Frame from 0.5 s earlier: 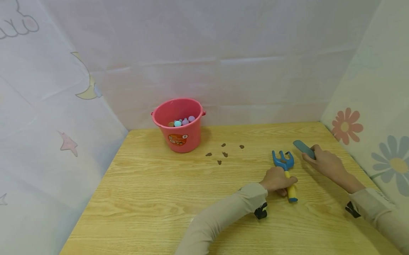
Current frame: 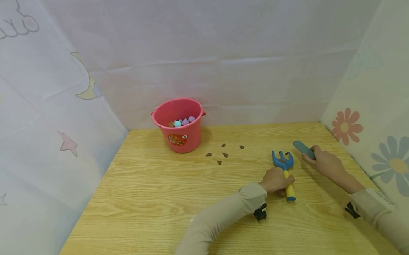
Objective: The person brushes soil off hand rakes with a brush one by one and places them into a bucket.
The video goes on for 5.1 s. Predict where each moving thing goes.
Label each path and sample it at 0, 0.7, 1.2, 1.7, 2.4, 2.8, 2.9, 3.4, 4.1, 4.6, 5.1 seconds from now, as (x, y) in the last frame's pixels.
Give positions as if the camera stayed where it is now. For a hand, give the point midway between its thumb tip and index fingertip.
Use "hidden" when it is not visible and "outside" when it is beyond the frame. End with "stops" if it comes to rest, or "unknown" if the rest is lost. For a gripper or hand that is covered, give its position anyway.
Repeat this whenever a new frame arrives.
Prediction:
blue hand rake with yellow handle: (286, 174) (278, 170) (270, 168) (261, 165) (249, 163) (240, 162) (240, 162) (235, 161) stops
gray-blue brush: (305, 150) (302, 150) (300, 149) (294, 148) (285, 147) (280, 146) (279, 146) (275, 146) (264, 146) (257, 146) (250, 147)
left hand: (294, 184) (287, 179) (278, 176) (270, 172) (257, 169) (249, 168) (247, 168) (243, 168) (238, 168) stops
right hand: (313, 154) (309, 153) (307, 152) (301, 151) (291, 150) (286, 149) (285, 149) (281, 149) (270, 148) (261, 147) (253, 148)

